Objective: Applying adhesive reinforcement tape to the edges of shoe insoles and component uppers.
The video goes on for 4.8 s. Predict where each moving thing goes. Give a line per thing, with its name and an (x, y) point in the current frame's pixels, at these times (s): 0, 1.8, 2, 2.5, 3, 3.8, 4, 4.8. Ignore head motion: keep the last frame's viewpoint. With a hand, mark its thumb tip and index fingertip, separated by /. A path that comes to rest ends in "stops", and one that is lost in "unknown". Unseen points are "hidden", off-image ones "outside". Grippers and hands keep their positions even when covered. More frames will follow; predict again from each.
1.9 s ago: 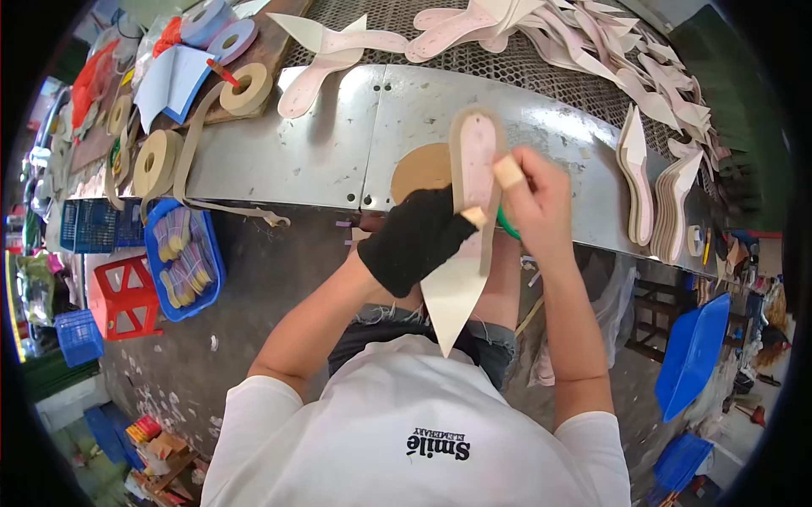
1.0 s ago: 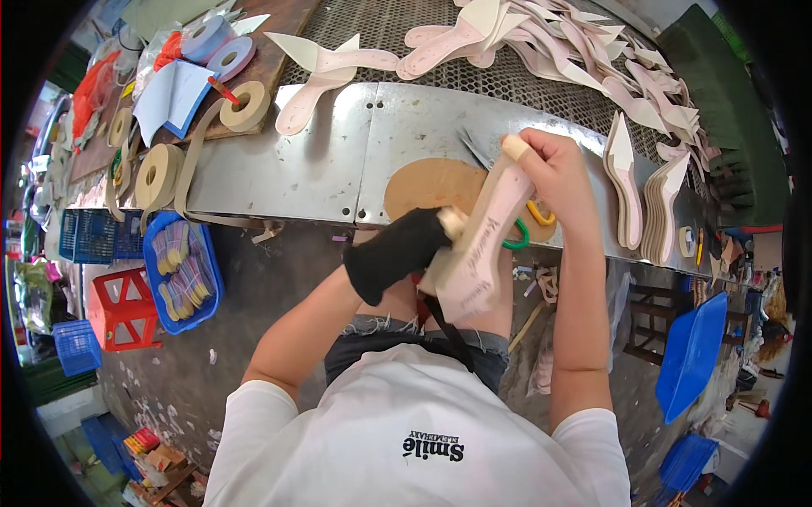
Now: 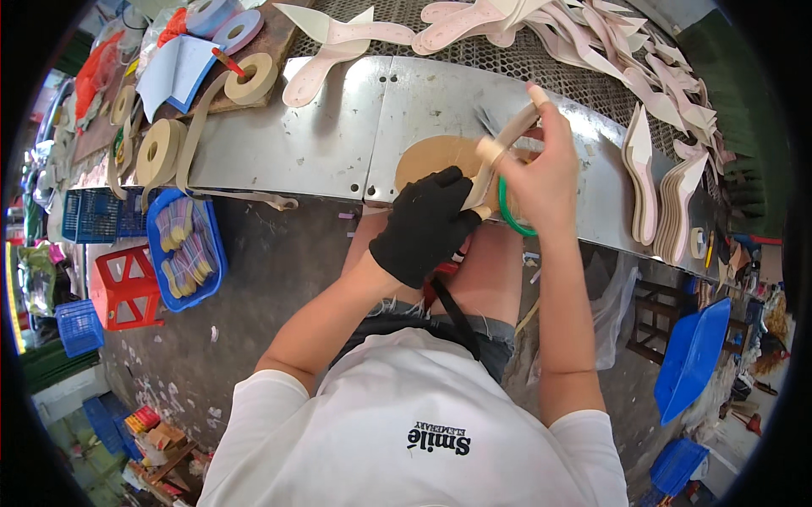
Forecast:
pink and cream pointed insole: (488, 165) (692, 191) (696, 195) (687, 203) stops
pink and cream pointed insole: (345, 30) (345, 30) (345, 30) (345, 30) (345, 30) (345, 30) (351, 30) (467, 62)
pink and cream pointed insole: (322, 61) (322, 61) (322, 61) (322, 61) (322, 61) (322, 61) (334, 56) (431, 82)
green and yellow handled scissors: (506, 184) (506, 184) (506, 184) (518, 166) (603, 164) stops
beige adhesive tape strip: hidden (257, 201) (220, 287) (291, 346) (305, 199) (308, 172) (300, 165) (318, 194)
left hand: (484, 215)/(473, 196) (134, 202)/(122, 179) (140, 207)/(128, 186) (207, 188)/(203, 149) (251, 181)/(271, 100) (270, 96)/(298, 95) (297, 81)/(317, 83) (395, 154)/(387, 137)
right hand: (491, 130)/(532, 96) (669, 212)/(683, 207) (688, 211)/(702, 209) (520, 200)/(540, 169) (599, 182)/(606, 167) (433, 74)/(433, 56) (394, 42)/(394, 18) (483, 119)/(474, 101)

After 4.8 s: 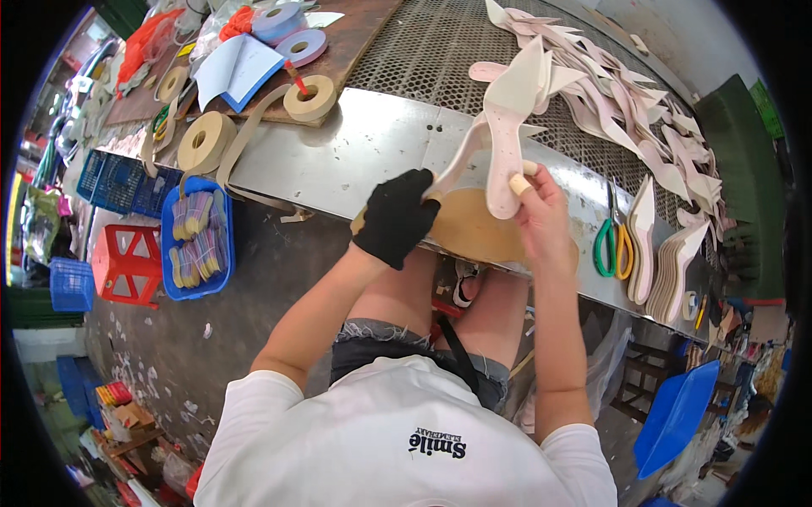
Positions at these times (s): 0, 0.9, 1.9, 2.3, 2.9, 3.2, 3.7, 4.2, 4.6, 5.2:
pink and cream pointed insole: (507, 129) (525, 165) (505, 203) (503, 199) (500, 215) (500, 216) (499, 217) (495, 215) (499, 219) (502, 228)
pink and cream pointed insole: (472, 139) (553, 175) stops
beige adhesive tape strip: (360, 222) (454, 265) (519, 329) (477, 329) (475, 323) (477, 318) (480, 316) (446, 286) (482, 270) (479, 279)
left hand: (434, 200)/(429, 184) (460, 234)/(470, 226) (358, 314)/(362, 297) (481, 171)/(468, 151) (471, 194)/(479, 169) (476, 196)/(479, 178) (477, 195)/(477, 180) (477, 195)/(480, 175) (482, 197)/(497, 184) (493, 204)/(513, 196)
right hand: (514, 182)/(508, 165) (526, 211)/(521, 196) (694, 286)/(691, 271) (546, 237)/(543, 229) (546, 247)/(547, 238) (513, 200)/(513, 189) (510, 198)/(512, 190) (504, 198)/(511, 190) (514, 202)/(513, 195) (529, 231)/(532, 223)

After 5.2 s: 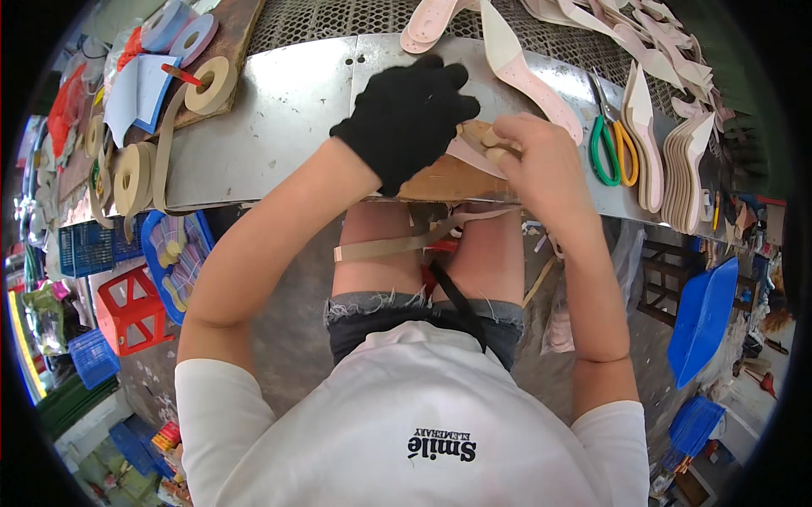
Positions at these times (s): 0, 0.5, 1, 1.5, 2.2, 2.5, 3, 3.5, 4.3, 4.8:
pink and cream pointed insole: (467, 150) (494, 165) (468, 206) (437, 204) (446, 182) (425, 180) (419, 188) (408, 145) (425, 150) (442, 172)
green and yellow handled scissors: (609, 134) (609, 134) (609, 134) (609, 134) (609, 134) (609, 134) (609, 134) (618, 138) (500, 238) (628, 173)
beige adhesive tape strip: (450, 223) (472, 227) (524, 214) (523, 184) (476, 154) (493, 181) (491, 196) (447, 112) (454, 114) hidden
left hand: (442, 125)/(465, 108) (469, 159)/(485, 139) (464, 229)/(453, 204) (443, 157)/(460, 169) (436, 104)/(455, 87) (435, 134)/(461, 123) (391, 128)/(442, 133) (354, 109)/(408, 98) (379, 114)/(415, 110) (427, 125)/(452, 129)
right hand: (499, 147)/(500, 137) (534, 170)/(536, 159) (546, 176)/(553, 178) (535, 204)/(530, 194) (476, 176)/(476, 163) (496, 189)/(486, 165) (549, 149)/(547, 137) (606, 173)/(605, 156) (472, 253)/(488, 228) (574, 167)/(578, 167)

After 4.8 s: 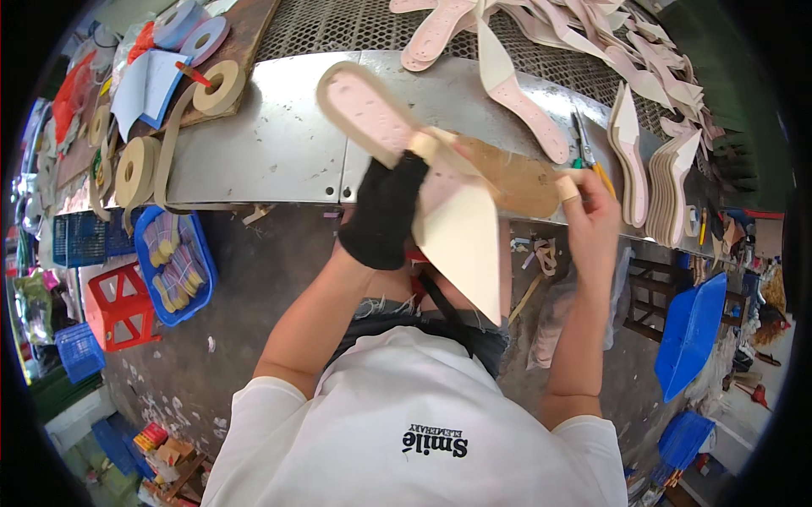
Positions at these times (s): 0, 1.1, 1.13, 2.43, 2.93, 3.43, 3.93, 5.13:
pink and cream pointed insole: (434, 184) (463, 221) (463, 220) (467, 161) (457, 145) (439, 142) (614, 116) (623, 149)
beige adhesive tape strip: hidden hidden hidden hidden hidden hidden (450, 192) (469, 241)
left hand: (422, 139)/(445, 144) (477, 207)/(462, 201) (478, 205)/(462, 201) (457, 198)/(457, 178) (464, 203)/(457, 183) (434, 142)/(437, 134) (412, 141)/(446, 128) (464, 222)/(474, 243)
right hand: (558, 182)/(562, 182) (485, 106)/(478, 118) (480, 112)/(478, 119) (516, 87)/(514, 78) (449, 124)/(505, 50) (454, 175)/(459, 174) (609, 157)/(624, 148) (496, 196)/(478, 194)

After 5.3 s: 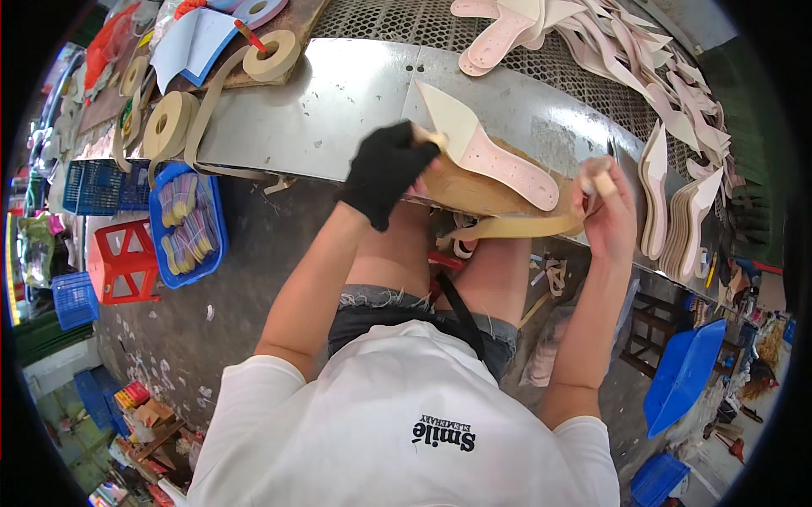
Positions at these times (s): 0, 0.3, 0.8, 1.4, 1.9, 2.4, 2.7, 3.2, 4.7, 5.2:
pink and cream pointed insole: (482, 153) (486, 150) (490, 155) (479, 150) (496, 159) (502, 168) (529, 186) (538, 201) (498, 192) (473, 182)
beige adhesive tape strip: (527, 227) (530, 233) (516, 213) (498, 218) (536, 220) (514, 229) (557, 231) (551, 197) (524, 178) (518, 198)
left hand: (442, 151)/(439, 145) (436, 120)/(423, 63) (461, 139)/(462, 110) (463, 133)/(467, 109) (469, 135)/(493, 122) (483, 143)/(507, 134) (509, 167)/(521, 159) (519, 198)/(533, 178) (511, 164)/(518, 147) (483, 151)/(490, 151)
right hand: (602, 174)/(591, 173) (530, 193)/(534, 185) (515, 143)/(513, 133) (504, 134)/(507, 123) (517, 154)/(517, 148) (527, 172)/(528, 163) (560, 190)/(554, 178) (547, 211)/(550, 199) (518, 197)/(517, 181) (529, 209)/(528, 196)

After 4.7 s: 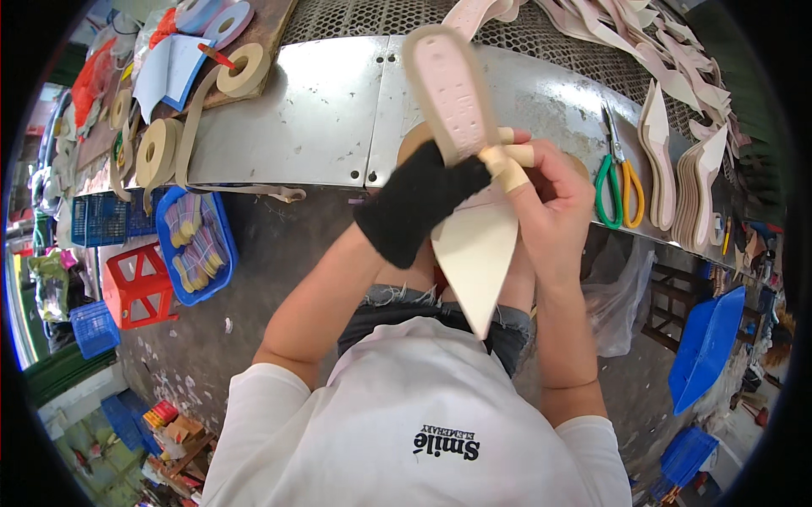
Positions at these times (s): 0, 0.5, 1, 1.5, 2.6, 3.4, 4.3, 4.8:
pink and cream pointed insole: (467, 177) (443, 169) (410, 214) (388, 228) (432, 201) (480, 214) (493, 169) (474, 170)
green and yellow handled scissors: (617, 172) (617, 172) (618, 171) (484, 303) (557, 167) stops
beige adhesive tape strip: (505, 157) (503, 179) (462, 197) (432, 203) hidden hidden hidden hidden
left hand: (485, 144)/(496, 124) (454, 134)/(466, 133) (407, 177)/(423, 172) (370, 194)/(397, 187) (431, 168)/(456, 166) (495, 191)/(489, 174) (473, 170)/(497, 174) (454, 172)/(466, 160)
right hand: (501, 178)/(498, 161) (516, 190)/(513, 176) (623, 195)/(637, 182) (463, 331)/(489, 303) (550, 200)/(560, 195) (505, 122)/(513, 142) (549, 77)/(535, 88) (542, 93)/(530, 100)

